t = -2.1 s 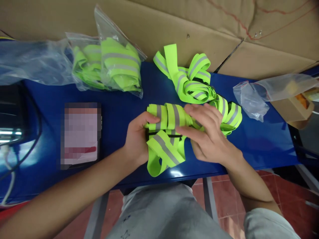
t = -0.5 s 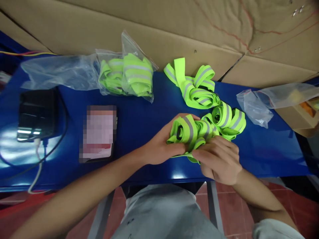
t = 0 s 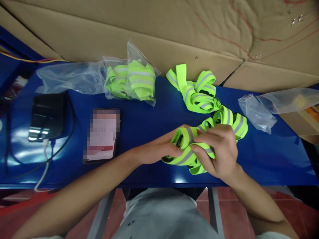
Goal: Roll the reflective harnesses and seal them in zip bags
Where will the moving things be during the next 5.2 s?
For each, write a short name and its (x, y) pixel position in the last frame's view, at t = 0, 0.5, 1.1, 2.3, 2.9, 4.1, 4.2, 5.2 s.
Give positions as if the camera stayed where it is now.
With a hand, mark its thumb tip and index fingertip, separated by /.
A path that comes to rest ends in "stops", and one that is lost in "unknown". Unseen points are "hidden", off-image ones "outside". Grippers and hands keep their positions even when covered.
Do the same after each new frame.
neon green reflective harness: (190, 147) (190, 150) (187, 132) (189, 139) (194, 129) (214, 124) (213, 123) (193, 132)
clear plastic zip bag: (71, 78) (71, 78) (71, 78) (71, 78) (77, 77) (179, 124) (178, 125) (155, 128)
left hand: (190, 160)/(199, 138) (200, 171)/(200, 146) (193, 143)/(188, 121) (195, 157)/(196, 120) (104, 88)/(84, 47) (188, 139)/(190, 104) (187, 141)/(190, 104) (180, 138)/(184, 118)
right hand: (192, 146)/(194, 135) (188, 134)/(183, 130) (209, 136)/(207, 103) (189, 153)/(183, 134) (192, 132)/(195, 125) (216, 119)/(208, 110) (214, 118)/(207, 109) (189, 134)/(190, 130)

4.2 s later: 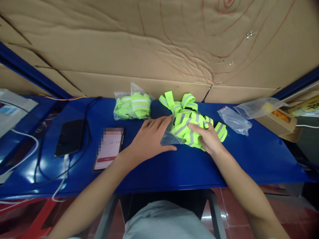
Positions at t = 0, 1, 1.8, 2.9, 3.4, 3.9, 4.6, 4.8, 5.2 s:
neon green reflective harness: (190, 129) (179, 138) (179, 140) (176, 140) (170, 136) (151, 138) (159, 166) (158, 153) (157, 153)
clear plastic zip bag: (167, 134) (150, 138) (150, 141) (152, 142) (150, 140) (149, 137) (156, 166) (157, 152) (156, 151)
left hand: (176, 146)/(173, 117) (171, 145)/(172, 128) (177, 147)/(172, 132) (176, 153)/(174, 129) (173, 147)/(169, 125) (170, 138)/(170, 124) (171, 142)/(176, 143) (165, 135)/(169, 133) (164, 133)/(168, 134)
right hand: (188, 125)/(186, 120) (175, 139)/(177, 137) (173, 145)/(175, 138) (172, 138)/(179, 134) (173, 139)/(173, 126) (167, 142)/(161, 144) (175, 147)/(175, 151) (172, 151)/(169, 141) (173, 146)/(171, 141)

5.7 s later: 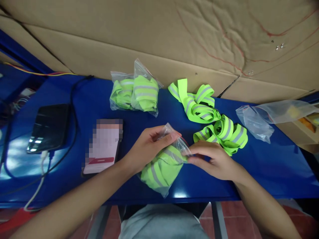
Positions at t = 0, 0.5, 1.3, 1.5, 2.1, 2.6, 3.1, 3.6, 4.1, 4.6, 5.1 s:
neon green reflective harness: (163, 167) (175, 161) (176, 158) (177, 162) (180, 167) (181, 172) (181, 177) (180, 183) (179, 180) (181, 179) (184, 138)
clear plastic zip bag: (164, 161) (172, 156) (174, 152) (175, 156) (178, 162) (179, 166) (178, 172) (178, 178) (177, 177) (178, 174) (177, 131)
left hand: (182, 137)/(180, 138) (181, 137)/(183, 129) (167, 120)/(178, 119) (169, 124)/(179, 122) (174, 131)/(184, 129) (191, 150)/(187, 130) (192, 156)/(190, 135) (194, 162)/(191, 137) (187, 145)/(184, 148) (183, 139)/(186, 144) (183, 134)/(170, 112)
right hand: (188, 161)/(180, 156) (198, 146)/(196, 138) (199, 135)/(202, 140) (197, 137)/(198, 141) (194, 140)/(197, 144) (191, 143)/(195, 146) (189, 146)/(191, 148) (186, 151)/(187, 152) (185, 150)/(186, 151) (188, 146)/(191, 148) (227, 122)/(215, 121)

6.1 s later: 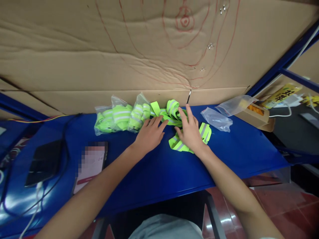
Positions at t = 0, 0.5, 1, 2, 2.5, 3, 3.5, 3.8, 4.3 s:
neon green reflective harness: (167, 113) (169, 115) (145, 130) (157, 168) (166, 159) (162, 157) (161, 164) (161, 167) (161, 173)
left hand: (163, 131)/(167, 121) (172, 117)/(176, 113) (124, 119)/(129, 119) (145, 162)/(147, 168) (143, 159)/(147, 148) (141, 140)/(136, 128) (143, 158)/(141, 140) (154, 157)/(151, 139) (151, 154)/(151, 147)
right hand: (178, 127)/(178, 110) (185, 120)/(187, 106) (166, 138)/(167, 120) (154, 162)/(149, 133) (165, 141)/(161, 130) (171, 135)/(163, 123) (171, 138)/(167, 142) (165, 145)/(159, 148) (157, 151)/(149, 139)

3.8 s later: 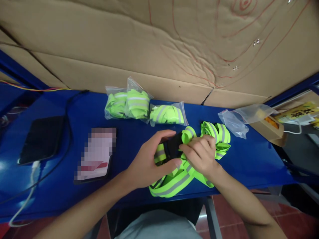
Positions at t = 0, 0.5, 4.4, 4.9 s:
neon green reflective harness: (177, 166) (170, 171) (179, 166) (175, 172)
left hand: (176, 156)/(174, 135) (166, 150)/(167, 143) unknown
right hand: (187, 144)/(181, 146) (173, 148)/(167, 133) (198, 173)/(196, 167) (251, 140)/(258, 139)

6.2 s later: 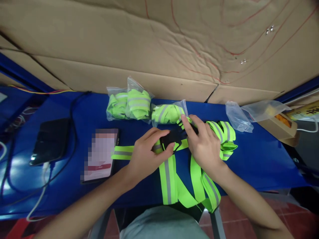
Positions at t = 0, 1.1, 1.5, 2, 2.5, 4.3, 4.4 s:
neon green reflective harness: (179, 166) (166, 167) (174, 161) (168, 156) (165, 163) (143, 133) (132, 145)
left hand: (170, 142)/(169, 133) (166, 136)/(166, 118) (182, 159)/(175, 133) (159, 132)/(164, 140) (177, 153)/(175, 142) unknown
right hand: (194, 133)/(181, 115) (175, 170)/(167, 159) (193, 127)/(183, 138) (186, 140)/(185, 135) (178, 139)/(184, 153) (185, 185)/(174, 162) (190, 180)/(180, 158)

